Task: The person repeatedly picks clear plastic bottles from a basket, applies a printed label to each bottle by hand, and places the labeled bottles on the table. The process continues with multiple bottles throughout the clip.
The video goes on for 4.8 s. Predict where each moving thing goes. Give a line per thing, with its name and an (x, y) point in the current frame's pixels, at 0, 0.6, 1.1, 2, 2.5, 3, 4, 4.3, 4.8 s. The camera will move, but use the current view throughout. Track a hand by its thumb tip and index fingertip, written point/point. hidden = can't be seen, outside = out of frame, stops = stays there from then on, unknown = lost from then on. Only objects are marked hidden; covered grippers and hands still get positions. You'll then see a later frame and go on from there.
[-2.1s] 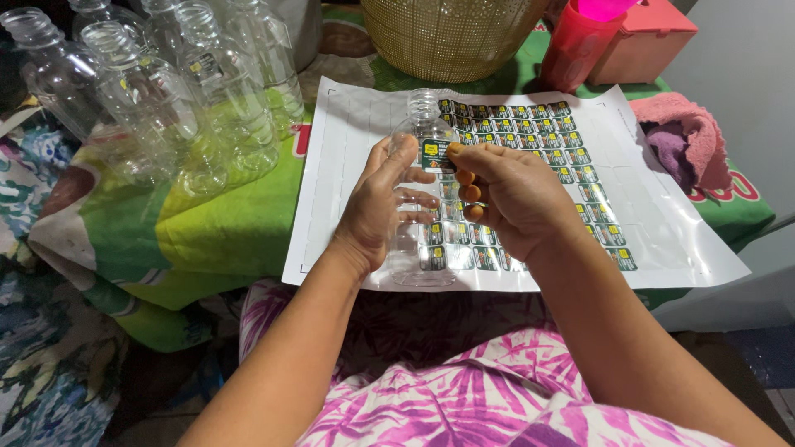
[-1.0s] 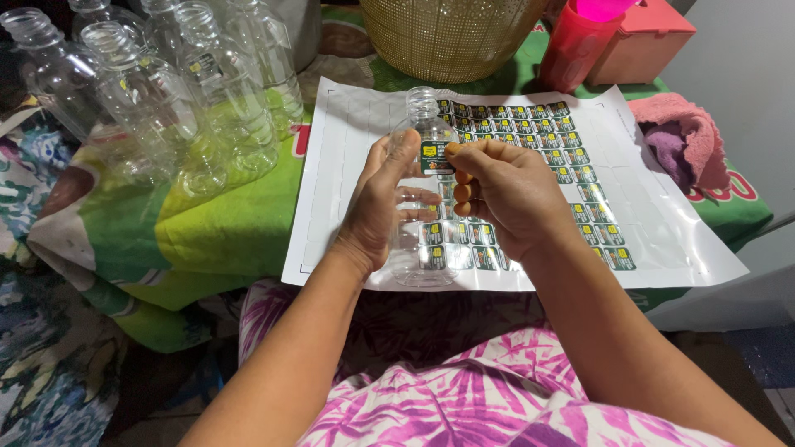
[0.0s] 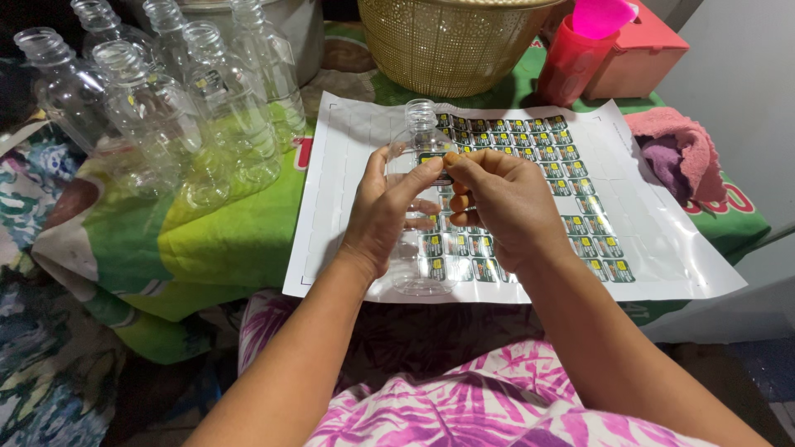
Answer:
clear plastic bottle: (421, 202) (412, 201) (416, 202) (383, 154) (243, 138) (220, 141) (231, 128) (231, 128) (308, 101)
green and yellow sticker label: (434, 166) (427, 168) (428, 166) (412, 138) hidden hidden hidden hidden hidden
left hand: (433, 165)/(407, 147) (427, 161)/(395, 150) (410, 153)/(404, 156) (389, 142)/(333, 117) (286, 151)/(183, 130) (263, 186)/(193, 163) (257, 147)/(172, 122) (337, 109)/(262, 50) (316, 164)/(253, 111)
right hand: (455, 155)/(451, 173) (466, 152)/(450, 175) (457, 152)/(467, 138) (392, 226)/(429, 147) (271, 208)/(282, 151) (251, 209)/(264, 148) (291, 186)/(293, 123) (345, 137)/(350, 101) (324, 140)/(351, 130)

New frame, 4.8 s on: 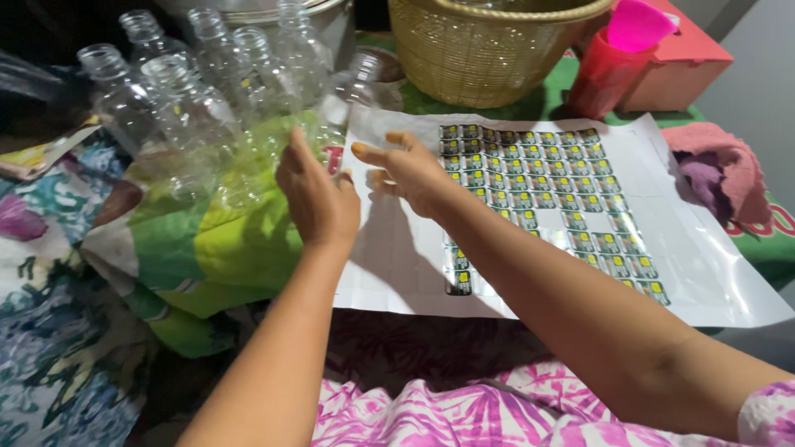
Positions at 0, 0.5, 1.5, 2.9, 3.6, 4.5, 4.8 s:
clear plastic bottle: (342, 112) (276, 150) (269, 148) stops
gold woven plastic basket: (491, 41) (491, 41) (491, 41) outside outside outside outside
left hand: (347, 172)/(290, 121) (328, 230)/(281, 224) (429, 55)/(406, 13) (471, 48)/(467, 34) (482, 51)/(472, 40) (483, 59)/(483, 47) (487, 58)/(483, 47)
right hand: (355, 149)/(380, 138) (290, 204)/(313, 149) (445, 53)/(467, 12) (483, 56)/(478, 59) (474, 65)/(471, 70) (470, 61)/(465, 68) (470, 58)/(465, 66)

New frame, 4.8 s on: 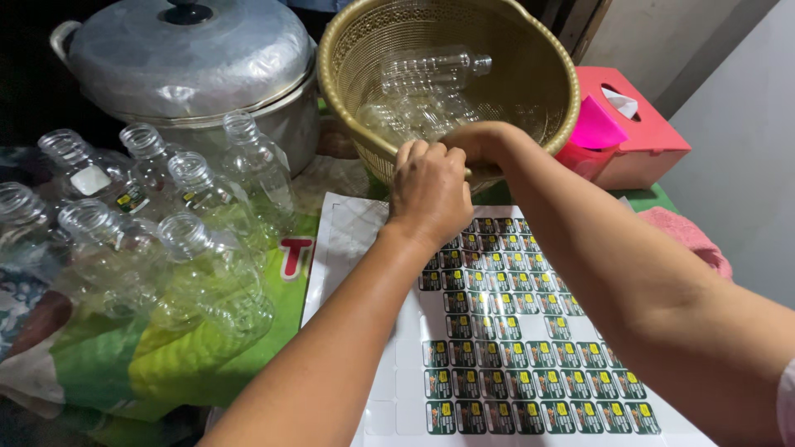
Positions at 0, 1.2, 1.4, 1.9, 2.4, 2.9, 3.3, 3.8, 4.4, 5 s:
clear plastic bottle: (447, 115) (463, 180) (420, 273) (384, 374) (391, 359) (388, 360) (388, 358) (394, 363) (397, 381) (409, 381)
gold woven plastic basket: (447, 81) (460, 272) stops
green and yellow sticker label: hidden hidden hidden hidden hidden hidden hidden (521, 336) (505, 320) (483, 325)
left hand: (463, 183)/(459, 172) (526, 103)/(457, 54) (447, 222)/(427, 199) (407, 290)/(385, 294) (414, 284)/(386, 304) (424, 303)/(389, 302) (418, 300)/(396, 307) (419, 301)/(394, 306) (422, 308)/(400, 320) (424, 316)/(410, 308)

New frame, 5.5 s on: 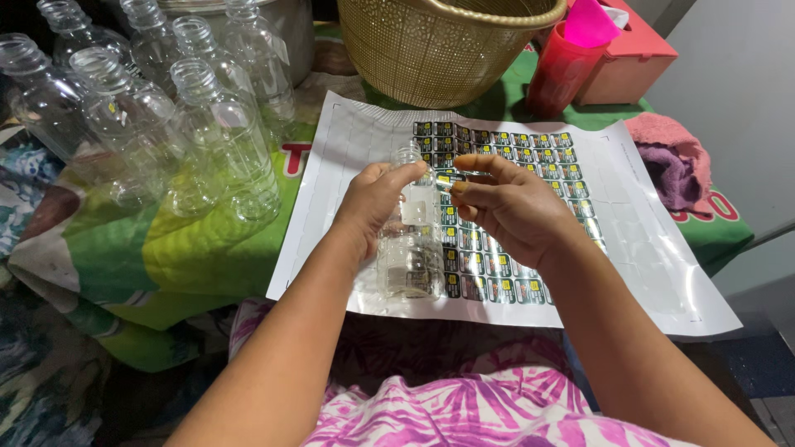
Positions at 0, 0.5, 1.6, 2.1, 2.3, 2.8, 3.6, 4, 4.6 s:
clear plastic bottle: (409, 230) (412, 222) (411, 228) (425, 223) (433, 224) (423, 220) (424, 234) stops
green and yellow sticker label: (448, 180) (453, 179) (454, 173) (463, 155) (472, 157) (470, 155) (404, 167) (446, 124) (452, 158)
left hand: (424, 167)/(406, 173) (407, 154)/(400, 163) (422, 172)/(408, 167) (433, 177)/(419, 172) (420, 174)/(433, 170) (413, 154)/(422, 162) (414, 161)/(423, 157) (400, 156)/(422, 172) (401, 164)/(417, 163)
right hand: (463, 188)/(457, 165) (471, 183)/(466, 167) (471, 180)/(465, 165) (477, 161)/(473, 150) (483, 161)/(482, 151) (486, 165)/(485, 152) (434, 168)/(428, 152) (462, 131)/(462, 116) (468, 161)/(468, 145)

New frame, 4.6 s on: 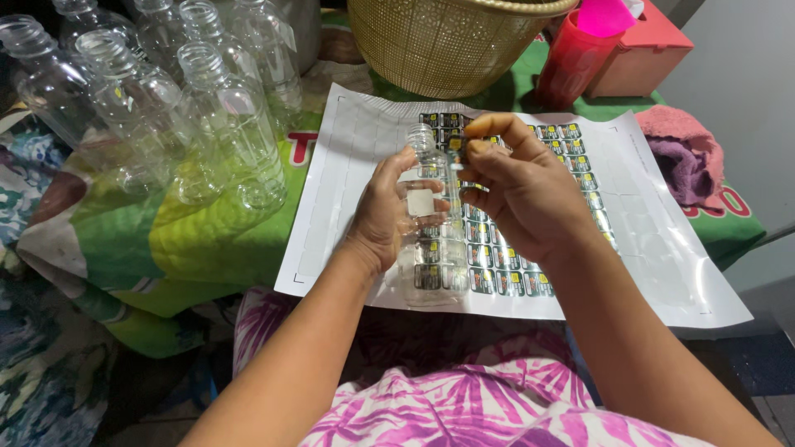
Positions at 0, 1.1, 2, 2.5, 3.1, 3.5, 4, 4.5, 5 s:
clear plastic bottle: (431, 220) (433, 216) (432, 215) (432, 216) (431, 216) (425, 201) (417, 202) (389, 128) (304, 63)
green and yellow sticker label: (461, 147) (438, 175) (437, 179) (438, 182) (439, 180) (430, 166) (419, 163) (395, 110) (327, 70)
left hand: (408, 152)/(425, 152) (408, 145)/(426, 148) (431, 166)/(421, 152) (435, 167)/(420, 154) (437, 171)/(418, 154) (426, 158)/(407, 142) (415, 160)/(396, 140) (316, 115)/(336, 117) (412, 224)/(366, 185)
right hand: (477, 149)/(477, 133) (452, 180)/(461, 147) (451, 178)/(462, 150) (450, 175)/(461, 151) (464, 166)/(462, 156) (471, 165)/(463, 157) (442, 179)/(454, 154) (375, 184)/(400, 117) (304, 121)/(310, 59)

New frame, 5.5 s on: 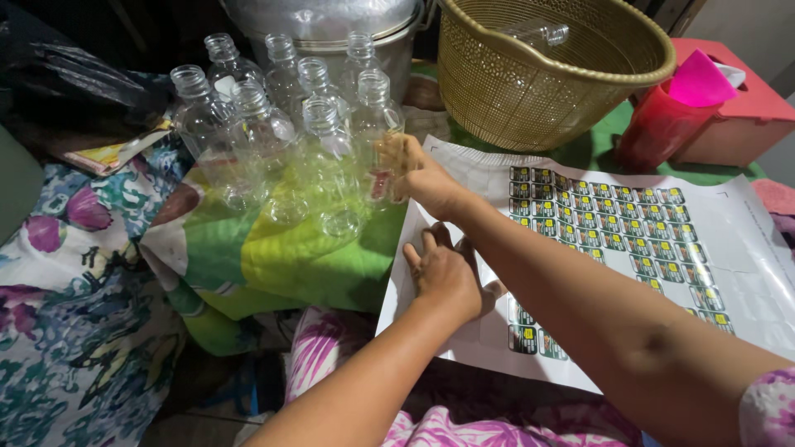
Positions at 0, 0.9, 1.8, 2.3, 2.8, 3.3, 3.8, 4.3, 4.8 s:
clear plastic bottle: (532, 36) (532, 36) (532, 36) (532, 36) (532, 36) (532, 36) (532, 36) (532, 36) (648, 28)
gold woven plastic basket: (550, 66) (550, 66) (550, 66) (563, 32) (561, 21) (559, 11) (559, 9) (572, 7) (559, 15)
left hand: (503, 287)/(462, 236) (494, 289)/(465, 236) (485, 208)/(466, 183) (527, 100)/(526, 54) (515, 102)/(511, 94) (512, 117)/(512, 104) (510, 123)/(511, 109) stops
right hand: (398, 189)/(384, 138) (370, 183)/(403, 119) (450, 152)/(467, 122) (553, 91)/(558, 66) (544, 101)/(534, 98) (548, 94)/(543, 82) (499, 111)/(549, 72) (502, 90)/(523, 88) (631, 107)/(616, 66)

